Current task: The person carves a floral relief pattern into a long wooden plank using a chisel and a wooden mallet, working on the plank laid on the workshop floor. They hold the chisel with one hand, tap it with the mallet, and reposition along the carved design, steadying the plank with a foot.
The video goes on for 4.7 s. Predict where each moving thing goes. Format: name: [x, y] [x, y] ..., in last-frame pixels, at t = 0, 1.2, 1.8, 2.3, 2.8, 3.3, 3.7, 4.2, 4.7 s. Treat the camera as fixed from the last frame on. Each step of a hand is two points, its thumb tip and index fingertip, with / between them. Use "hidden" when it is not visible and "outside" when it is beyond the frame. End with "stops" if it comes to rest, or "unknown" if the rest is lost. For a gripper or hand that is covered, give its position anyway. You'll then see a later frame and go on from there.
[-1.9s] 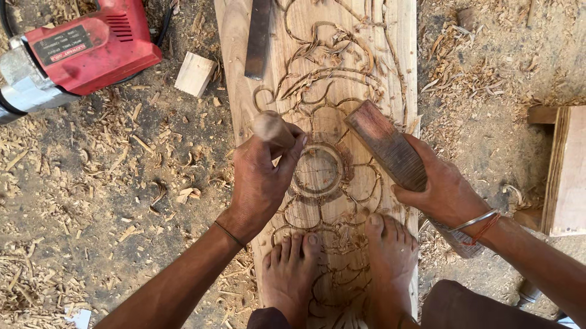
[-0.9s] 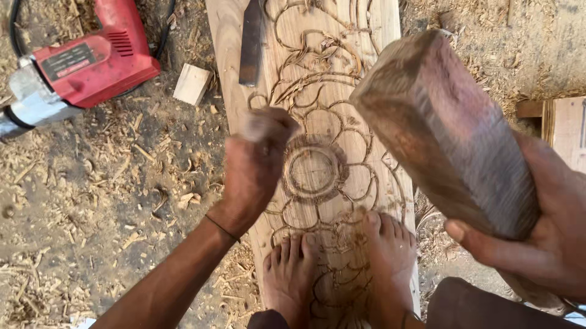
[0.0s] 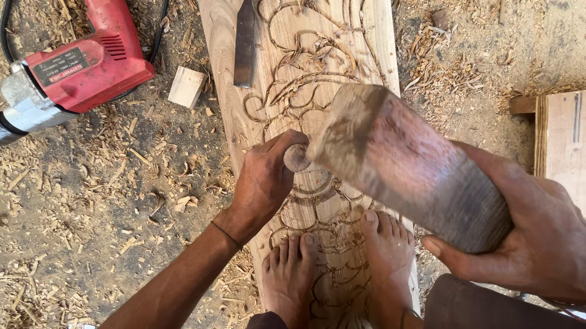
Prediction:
wooden-handled chisel: [298, 157] [239, 101] [235, 125] [248, 137] [247, 130] [267, 125] [264, 116] [273, 107] [271, 109]
wooden block mallet: [430, 178] [432, 170] [425, 170] [439, 145] [281, 33] [261, 58] [224, 49] [183, 49] [260, 42]
left hand: [285, 161]/[304, 143] [286, 122]/[267, 118] [273, 125]/[268, 124] [278, 129]/[275, 129] [283, 126]/[277, 124] [298, 128]/[293, 124] [300, 120]/[296, 117] [303, 119]/[298, 115] [307, 122]/[300, 116]
right hand: [435, 246]/[460, 141] [411, 183]/[422, 145] [413, 191]/[422, 142] [431, 179]/[426, 125] [365, 232]/[377, 226] [370, 232]/[374, 224] [368, 224]/[383, 218] stops

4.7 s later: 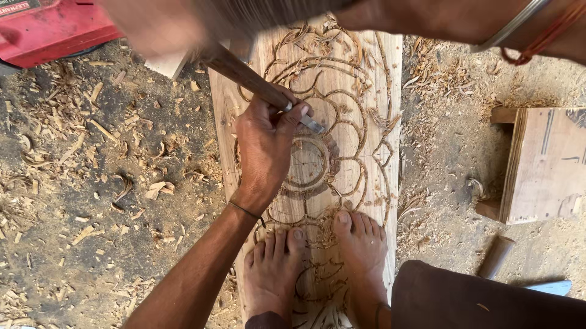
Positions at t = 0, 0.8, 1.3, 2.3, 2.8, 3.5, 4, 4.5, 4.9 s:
wooden-handled chisel: [262, 90] [257, 88] [251, 103] [247, 103] [251, 103] [258, 100] [261, 95] [265, 88] [261, 90]
wooden block mallet: [247, 14] [235, 5] [221, 28] [205, 44] [176, 23] [244, 19] [242, 13] [238, 9] outside
left hand: [300, 109]/[293, 102] [292, 105]/[286, 98] [291, 114]/[284, 107] [285, 111]/[279, 107] [295, 112]/[285, 108] [296, 114]/[289, 107] [293, 106]/[291, 102] [304, 106]/[297, 99] [301, 107]/[295, 98]
right hand: [343, 216]/[355, 212] [340, 217]/[352, 209] [339, 219]/[350, 213] [339, 220]/[348, 213] [341, 218]/[353, 214] [339, 222]/[345, 214] [339, 218]/[351, 210] [338, 218]/[347, 214] [337, 223]/[343, 218]

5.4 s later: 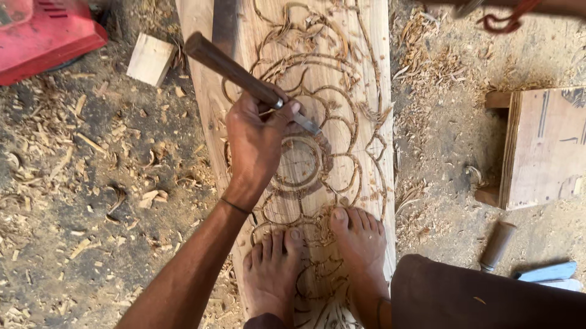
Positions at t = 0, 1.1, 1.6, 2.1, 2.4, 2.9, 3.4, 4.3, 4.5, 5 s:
wooden-handled chisel: [253, 86] [271, 84] [260, 80] [261, 81] [266, 78] [274, 78] [279, 75] [264, 83] [260, 80] [272, 86]
wooden block mallet: hidden hidden [221, 13] [222, 18] [218, 12] [225, 9] [233, 5] [229, 13] [205, 10] [134, 3]
left hand: [291, 104]/[285, 99] [299, 102]/[295, 98] [298, 102]/[293, 96] [295, 100]/[287, 92] [298, 99]/[289, 93] [307, 103]/[299, 96] [306, 99]/[299, 93] [296, 103]/[287, 97] [295, 105]/[288, 98] [302, 108]/[294, 102]

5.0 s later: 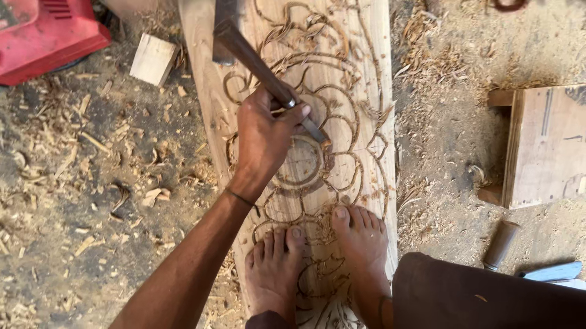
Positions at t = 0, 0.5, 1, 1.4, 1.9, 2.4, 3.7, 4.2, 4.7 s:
wooden-handled chisel: [274, 86] [271, 82] [279, 84] [281, 82] [288, 79] [282, 78] [292, 85] [284, 77] [292, 69]
wooden block mallet: [137, 5] outside outside outside [259, 4] hidden [287, 4] hidden hidden
left hand: [303, 108]/[296, 102] [299, 101]/[291, 93] [307, 109]/[298, 101] [305, 105]/[300, 100] [316, 110]/[306, 104] [311, 106]/[302, 101] [315, 111]/[308, 106] [311, 102]/[304, 97] [318, 101]/[309, 92]
right hand: [341, 216]/[349, 211] [338, 217]/[349, 209] [338, 217]/[348, 210] [338, 229]/[337, 216] [339, 228]/[339, 219] [336, 225]/[343, 215] [336, 219]/[343, 211] [337, 219]/[348, 210] [337, 221]/[340, 214]

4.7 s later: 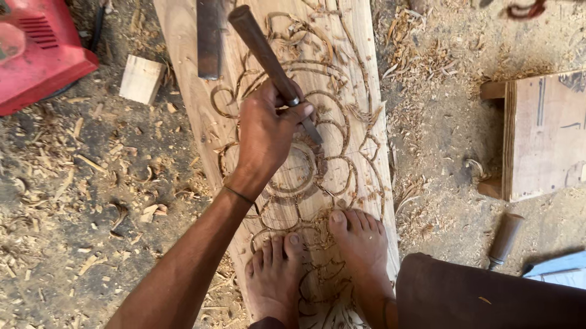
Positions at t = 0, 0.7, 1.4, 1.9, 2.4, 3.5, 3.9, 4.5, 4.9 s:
wooden-handled chisel: [279, 78] [287, 83] [286, 83] [277, 81] [293, 88] [218, 85] [163, 65] [271, 59] [305, 74]
wooden block mallet: hidden hidden outside hidden hidden [432, 39] [470, 83] [473, 58] [493, 40]
left hand: [308, 107]/[299, 99] [313, 112]/[307, 104] [310, 114]/[305, 107] [302, 105]/[297, 101] [314, 118]/[304, 111] [260, 89]/[259, 85] [214, 86]/[207, 80] [278, 100]/[268, 95] [291, 100]/[292, 100]
right hand: [338, 224]/[341, 217] [337, 225]/[345, 215] [338, 219]/[344, 209] [337, 223]/[346, 212] [340, 216]/[349, 210] [342, 209]/[355, 204] [491, 123]/[468, 48] [486, 105]/[470, 32] [466, 74]/[475, 43]

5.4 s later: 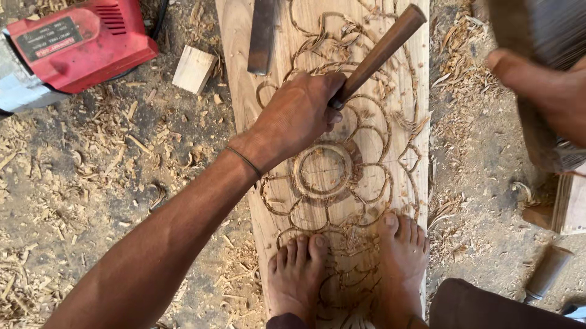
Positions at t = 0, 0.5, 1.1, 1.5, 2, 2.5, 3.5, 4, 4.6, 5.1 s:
wooden-handled chisel: [353, 83] [346, 80] [350, 78] [338, 77] [328, 76] [316, 79] [275, 73] [329, 73] [342, 79] [329, 77]
wooden block mallet: [540, 41] [537, 40] [484, 25] [524, 14] [478, 16] [429, 15] [455, 14] [503, 11] [496, 18] [456, 26]
left hand: [332, 111]/[334, 94] [334, 109]/[329, 104] [332, 111]/[326, 104] [327, 111]/[321, 101] [317, 110]/[313, 101] [312, 117]/[308, 109] [289, 106]/[285, 104] [319, 106]/[315, 102] [331, 113]/[325, 104] [318, 114]/[312, 107]
right hand: [506, 69]/[522, 87] [500, 73]/[522, 88] [383, 219]/[401, 219] [386, 221]/[400, 216] [388, 224]/[394, 215] [388, 224]/[388, 216] [384, 220]/[393, 215] [386, 220]/[398, 214] [388, 224]/[396, 217] [390, 224]/[395, 215]

